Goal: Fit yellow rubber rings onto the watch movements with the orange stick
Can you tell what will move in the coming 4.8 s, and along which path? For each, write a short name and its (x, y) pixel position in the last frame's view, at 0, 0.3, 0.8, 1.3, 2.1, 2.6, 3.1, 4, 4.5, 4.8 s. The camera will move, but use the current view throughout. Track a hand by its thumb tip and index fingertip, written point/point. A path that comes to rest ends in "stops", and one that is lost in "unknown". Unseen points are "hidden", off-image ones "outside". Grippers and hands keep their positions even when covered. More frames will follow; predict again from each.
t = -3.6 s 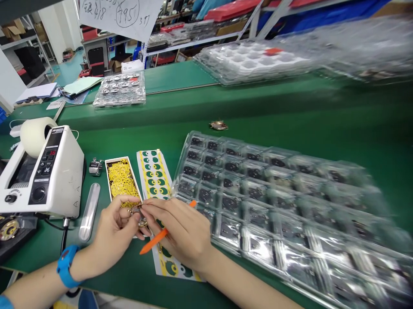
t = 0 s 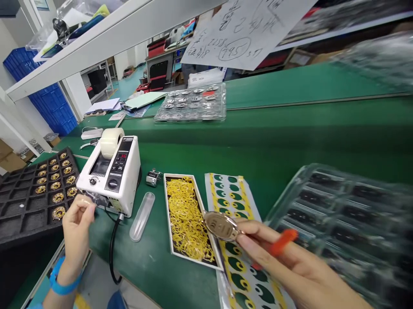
orange stick: (276, 247) (261, 242) (258, 237) (252, 238) (251, 240) (240, 240) (195, 150) (275, 209) (311, 244) (293, 267)
rose-gold watch case: (221, 226) (224, 236) (223, 234) (221, 238) (214, 238) (205, 244) (189, 160) (179, 156) stops
rose-gold watch case: hidden hidden hidden hidden hidden hidden hidden (59, 208) (190, 206) (189, 211)
left hand: (96, 200)/(95, 215) (121, 194)/(123, 206) (218, 230)/(200, 242) (212, 232)/(197, 243) (232, 256)/(239, 239) (237, 282)/(245, 239) (124, 245)/(134, 240) (58, 206)/(57, 211) (202, 206)/(192, 193) (198, 208)/(194, 196)
right hand: (234, 234)/(228, 237) (242, 234)/(231, 246) (240, 233)/(237, 252) (233, 234)/(228, 250) (232, 240)/(222, 251) (227, 243)/(212, 245) (187, 154)/(189, 163) (244, 202)/(241, 213) (296, 227)/(246, 231) (250, 241)/(234, 244)

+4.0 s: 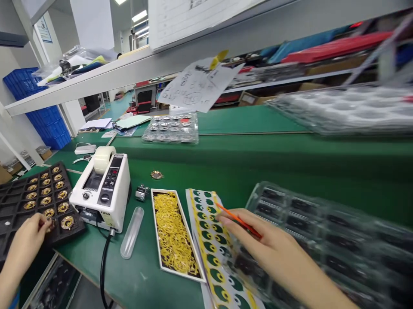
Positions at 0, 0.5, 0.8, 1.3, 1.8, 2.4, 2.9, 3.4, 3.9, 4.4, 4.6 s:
orange stick: (239, 221) (262, 249) (253, 271) (222, 281) (246, 273) (224, 279) (225, 285) (264, 288) (205, 268) (221, 268) (223, 268)
rose-gold watch case: (49, 224) (174, 219) (174, 224) (172, 226) (180, 229) (182, 230) (182, 230) (176, 237) (180, 241) (184, 243) (162, 212)
left hand: (49, 221)/(46, 228) (184, 219)/(175, 208) (181, 221)/(177, 211) (175, 218)/(176, 215) (190, 233)/(184, 212) (190, 229)/(181, 221) (188, 230)/(185, 222) (192, 242)/(186, 232) (187, 255)/(194, 237) (183, 255)/(193, 234) (172, 226)/(165, 205)
right hand: (216, 216)/(216, 227) (250, 234)/(219, 242) (222, 250)/(210, 253) (213, 276)/(186, 259) (221, 258)/(205, 248) (205, 257)/(189, 245) (205, 263)/(188, 249) (237, 265)/(213, 247) (199, 248)/(190, 246) (204, 252)/(205, 264) (204, 252)/(213, 273)

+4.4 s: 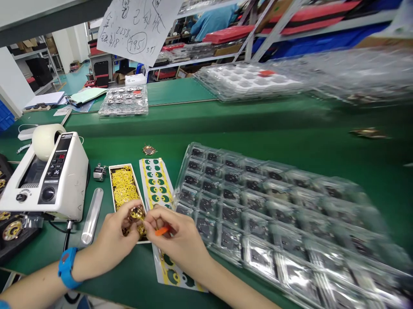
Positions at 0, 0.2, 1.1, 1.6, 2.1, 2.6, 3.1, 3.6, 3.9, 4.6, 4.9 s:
orange stick: (163, 231) (165, 229) outside (392, 240) (170, 208) (170, 210) (156, 215) (155, 210) (154, 219) (161, 241) (158, 242)
rose-gold watch case: (136, 215) (115, 192) (114, 194) (126, 201) (138, 213) (141, 214) (139, 216) (137, 216) (135, 218) (134, 218) (132, 220)
left hand: (136, 226)/(143, 204) (125, 203)/(117, 184) (121, 197)/(114, 181) (131, 208)/(127, 190) (141, 223)/(145, 200) (143, 225)/(149, 202) (143, 218)/(144, 208) (142, 214)/(138, 208) (131, 217)/(137, 221) (140, 220)/(142, 216) (135, 221)/(140, 215)
right hand: (150, 220)/(151, 231) (150, 219)/(158, 235) (402, 268)/(365, 270) (371, 238)/(318, 218) (147, 208)/(147, 217) (147, 211)/(150, 223) (145, 212)/(142, 220) (140, 211)/(146, 222) (144, 213)/(142, 217) (145, 220)/(138, 218) (144, 223)/(137, 220)

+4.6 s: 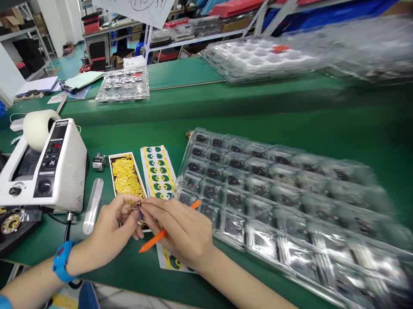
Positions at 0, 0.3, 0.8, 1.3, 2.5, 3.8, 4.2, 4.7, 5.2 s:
orange stick: (165, 231) (162, 232) (161, 229) (160, 225) (166, 241) (169, 228) (169, 214) (176, 212) (175, 215)
rose-gold watch case: (136, 209) (134, 210) (134, 209) (133, 210) (139, 227) (134, 216) (137, 207) (140, 203) (142, 206)
round metal watch case back: hidden hidden hidden hidden hidden (134, 215) (136, 209) (140, 202) (141, 205)
left hand: (142, 211)/(143, 206) (136, 212)/(142, 205) (138, 213)/(144, 206) (138, 211)/(142, 206) (141, 229)/(136, 223) (148, 217)/(136, 217) (130, 205)/(140, 205) (32, 227)/(59, 220) unknown
right hand: (147, 210)/(140, 208) (147, 213)/(139, 210) (144, 213)/(140, 210) (144, 209)/(141, 210) (147, 217)/(148, 230) (144, 211)/(156, 235) (142, 202)/(151, 226) (149, 203)/(156, 219) (151, 211)/(150, 219)

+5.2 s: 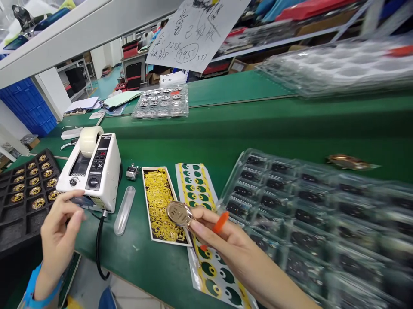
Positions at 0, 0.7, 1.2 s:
orange stick: (216, 228) (202, 220) (201, 221)
rose-gold watch case: (179, 214) (182, 222) (180, 222)
round metal watch case back: (178, 213) (181, 223) (179, 224)
right hand: (189, 218)/(187, 230) (193, 219)/(193, 236) (192, 218)/(193, 236)

